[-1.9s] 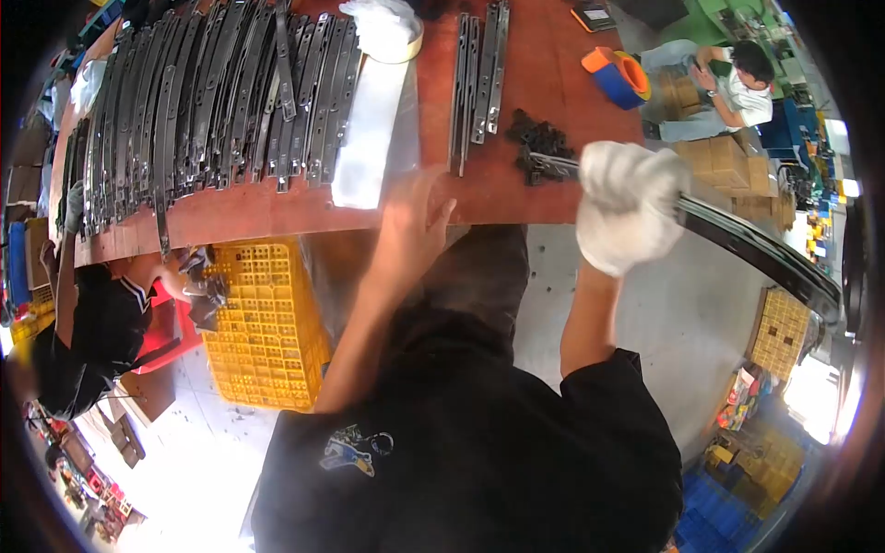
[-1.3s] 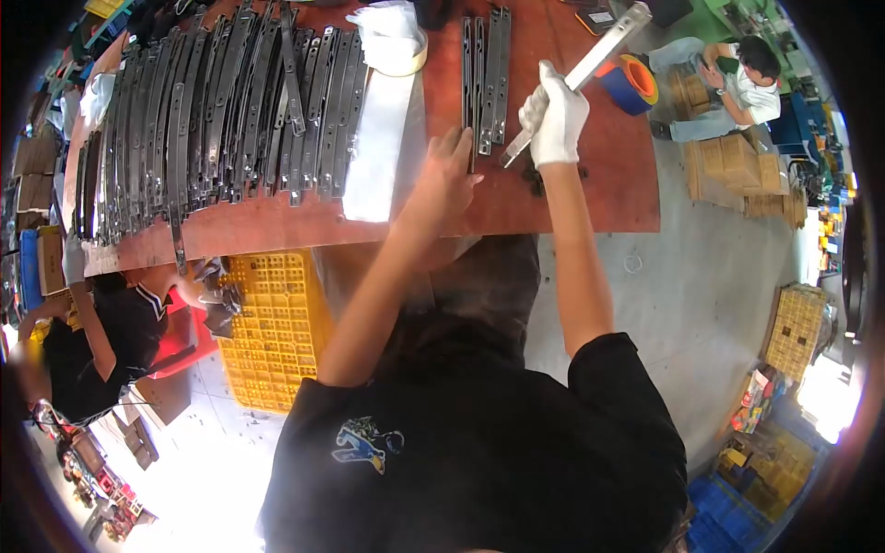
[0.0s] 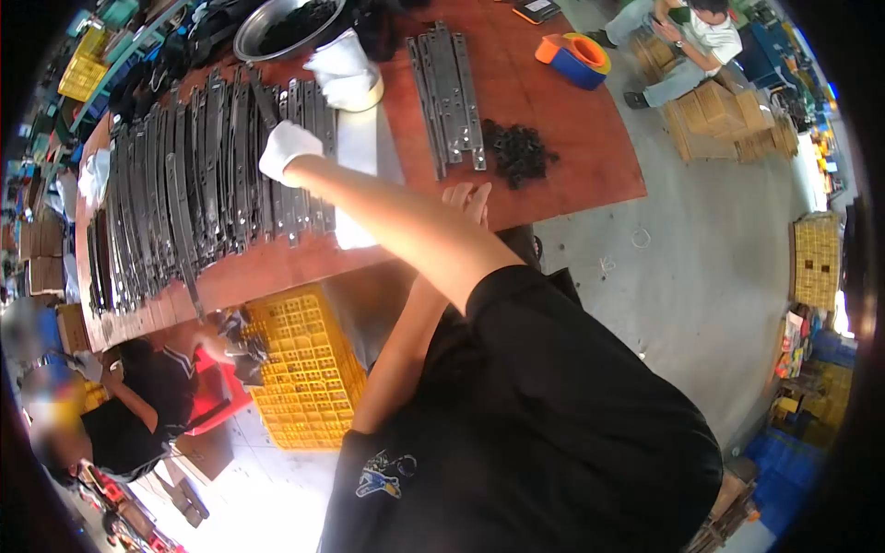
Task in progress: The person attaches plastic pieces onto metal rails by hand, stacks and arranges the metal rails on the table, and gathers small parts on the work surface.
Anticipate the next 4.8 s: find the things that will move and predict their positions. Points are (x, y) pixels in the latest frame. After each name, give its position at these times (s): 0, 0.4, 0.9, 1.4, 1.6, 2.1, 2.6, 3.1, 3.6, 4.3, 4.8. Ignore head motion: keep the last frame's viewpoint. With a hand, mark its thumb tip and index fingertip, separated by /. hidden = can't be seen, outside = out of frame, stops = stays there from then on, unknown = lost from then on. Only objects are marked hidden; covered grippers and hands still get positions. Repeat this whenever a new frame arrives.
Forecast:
long metal rail: (267, 115) (279, 118) (385, 64) (590, 109) (616, 164) (574, 200) (568, 203) (574, 187) (511, 105) (428, 99) hidden
small black plastic piece: hidden hidden hidden (441, 238) (456, 256) (444, 259) (446, 261) hidden hidden hidden hidden
left hand: (484, 210)/(486, 184) (504, 160)/(497, 149) (505, 167)/(494, 157) (427, 238)/(424, 221) (438, 252)/(432, 253) (429, 257)/(420, 263) (436, 263)/(425, 270) (397, 228)/(394, 210) (368, 254)/(359, 226) (440, 279)/(444, 269) (504, 188)/(507, 170)
right hand: (275, 157)/(287, 146) (259, 137)/(260, 148) (388, 88)/(360, 113) (634, 125)/(551, 134) (658, 142)/(607, 196) (622, 145)/(587, 210) (610, 152)/(576, 215) (568, 159)/(568, 192) (460, 126)/(478, 145) (306, 224)/(298, 171) (274, 171)/(278, 154)

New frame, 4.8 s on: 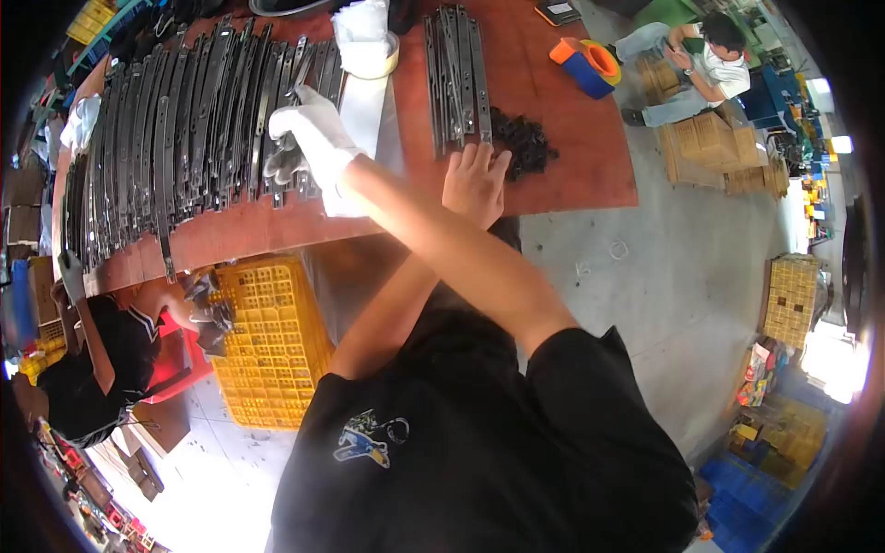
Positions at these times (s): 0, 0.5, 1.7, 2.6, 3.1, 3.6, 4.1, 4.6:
long metal rail: (293, 111) (252, 99) (554, 168) (554, 158) (497, 48) (440, 70) hidden hidden
left hand: (503, 175)/(509, 158) (507, 165)/(502, 162) (399, 228)/(394, 232) (365, 205)/(366, 188) (367, 237)/(369, 221) (417, 221)/(417, 209) (503, 190)/(504, 173) (529, 173)/(525, 178)
right hand: (273, 121)/(278, 107) (269, 151)/(257, 158) (611, 111)/(578, 181) (520, 129)/(519, 164) (482, 72)/(490, 69) (332, 132)/(339, 113) (279, 160)/(289, 127) (301, 139)/(300, 141)

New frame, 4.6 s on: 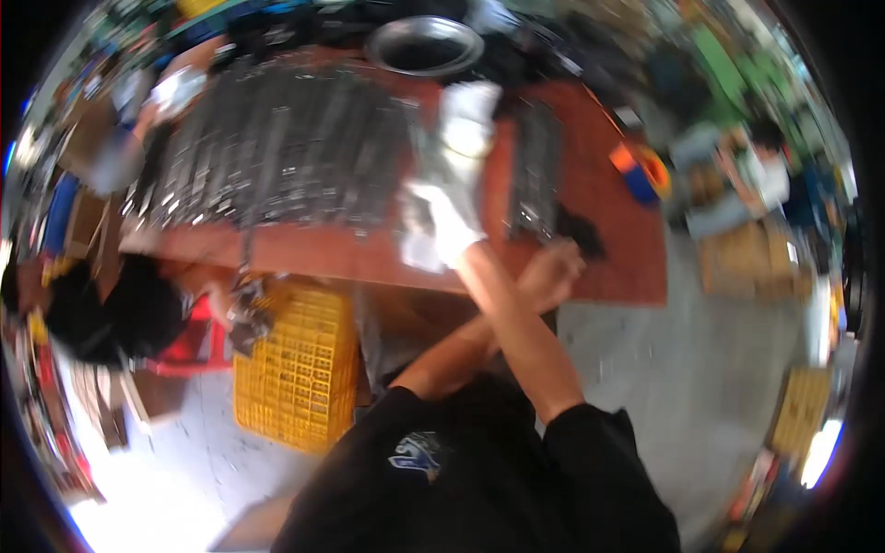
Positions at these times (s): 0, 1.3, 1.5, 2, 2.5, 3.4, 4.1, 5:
long metal rail: (426, 173) (655, 285) (650, 289) (576, 235) (562, 154) (527, 167) (527, 167) hidden
left hand: (579, 264)/(574, 268) (540, 276)/(535, 275) (536, 284)/(531, 286) (435, 274)/(442, 266) (446, 299)/(452, 290) (434, 305)/(442, 300) (490, 311)/(496, 303) (426, 216)/(427, 197)
right hand: (408, 193)/(406, 194) (689, 256)/(662, 295) (678, 260)/(651, 297) (518, 229)/(529, 248) (538, 148)/(546, 141) (390, 180)/(399, 156) (404, 196)/(422, 162) (449, 180)/(448, 179)

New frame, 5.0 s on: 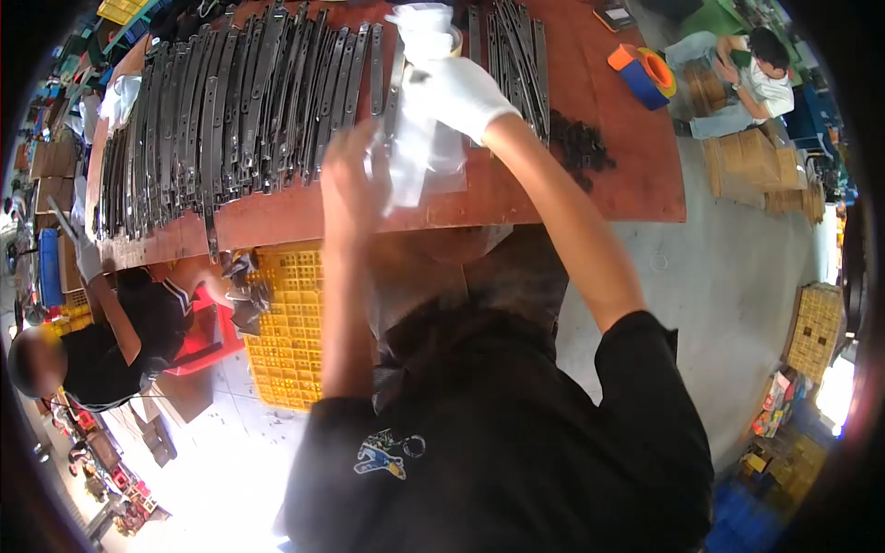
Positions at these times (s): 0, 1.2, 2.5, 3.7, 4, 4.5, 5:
long metal rail: (393, 90) (379, 79) (706, 243) (683, 236) (655, 236) (598, 178) (619, 136)
small black plastic piece: hidden hidden hidden (574, 221) (549, 229) hidden hidden
left hand: (393, 151)/(390, 128) (388, 76)/(357, 73) (582, 205)/(587, 184) (567, 211)/(564, 220) (543, 225)/(536, 228) (453, 214)/(462, 218) (425, 121)/(396, 53)
right hand: (414, 103)/(414, 102) (425, 101)/(410, 109) (723, 234)/(699, 243) (726, 212)/(693, 246) (706, 208)/(672, 243) (576, 160)/(580, 187) (582, 150)/(588, 158)

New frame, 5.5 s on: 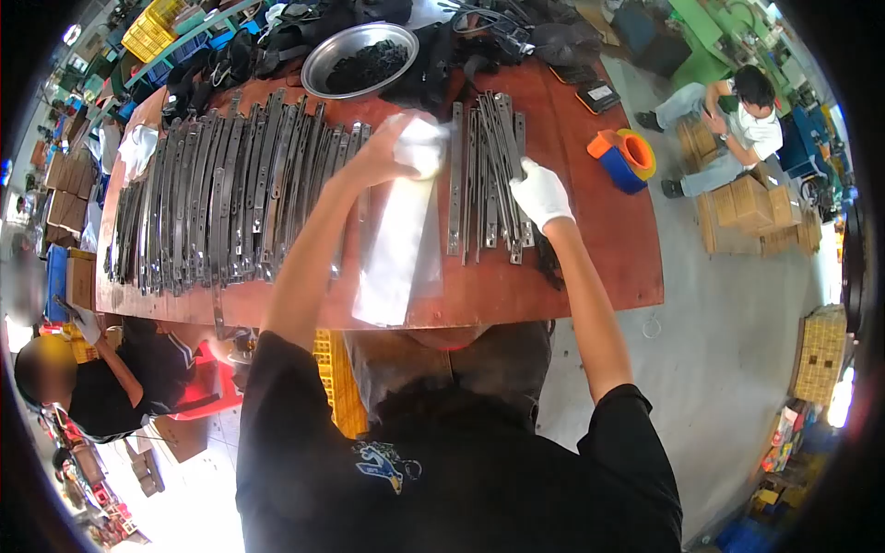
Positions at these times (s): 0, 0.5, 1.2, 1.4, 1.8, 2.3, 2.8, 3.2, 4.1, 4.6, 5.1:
long metal rail: (512, 169) (493, 149) hidden hidden hidden hidden hidden hidden hidden hidden hidden
stack of long clear plastic bags: (397, 242) (397, 242) (366, 247) (350, 291) (346, 429) (296, 390) (289, 396) stops
cup stuffed with white plastic: (419, 145) (423, 145) (303, 182) (214, 301) (262, 419) (267, 422) (262, 436) (258, 432) (268, 428) (274, 414) (281, 414)
left hand: (419, 172)/(423, 115) (425, 151)/(426, 118) (296, 169)/(280, 148) (214, 271)/(185, 261) (249, 421)/(238, 420) (262, 428)/(255, 428) (255, 443)/(251, 446) (249, 439)/(242, 438) (274, 429)/(259, 428) (293, 401)/(274, 390) (350, 361)/(352, 346)
right hand: (519, 177)/(525, 168) (455, 179)/(456, 161) (326, 225)/(333, 165) (310, 294)/(308, 227) (285, 439)/(275, 406) (281, 397)/(277, 385) (313, 409)/(310, 409) (325, 412)/(324, 413) (323, 412)/(323, 413) (319, 411)/(321, 413) (405, 371)/(396, 371)

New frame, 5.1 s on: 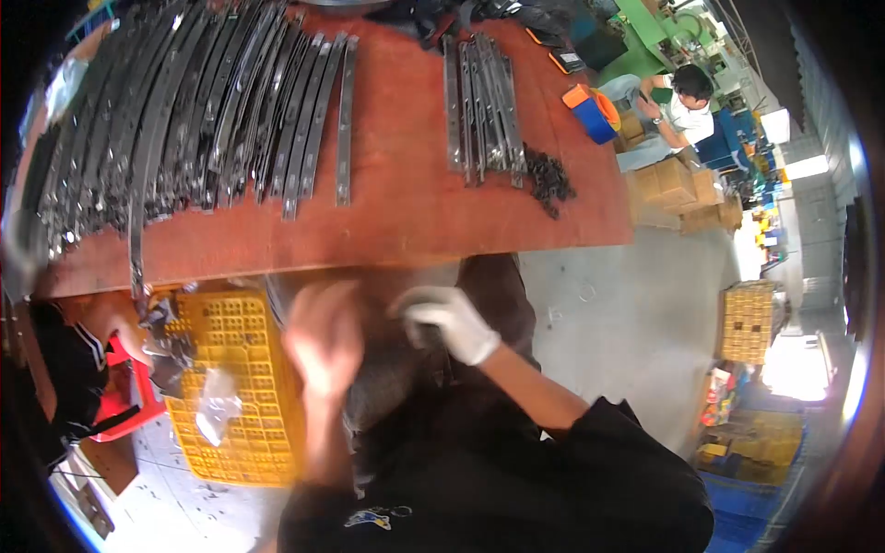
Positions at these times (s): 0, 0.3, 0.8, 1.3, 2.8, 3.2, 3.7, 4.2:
long metal rail: (346, 119) (349, 106) (390, 226) (483, 253) (690, 170) (662, 188) (657, 194) (567, 138)
small black plastic piece: hidden hidden hidden hidden (560, 211) (545, 220) (540, 235) hidden
left hand: (338, 305)/(343, 281) (387, 168)/(383, 127) (354, 250)/(362, 231) (493, 194)/(512, 191) (550, 208)/(541, 199) (535, 219)/(518, 214) (526, 233)/(517, 243) (354, 277)/(345, 243)
right hand: (410, 314)/(395, 318) (531, 313)/(510, 317) (429, 285)/(416, 305) (529, 283)/(500, 293) (726, 151)/(709, 174) (701, 146)/(694, 193) (694, 155)/(683, 200) (479, 131)/(495, 159)

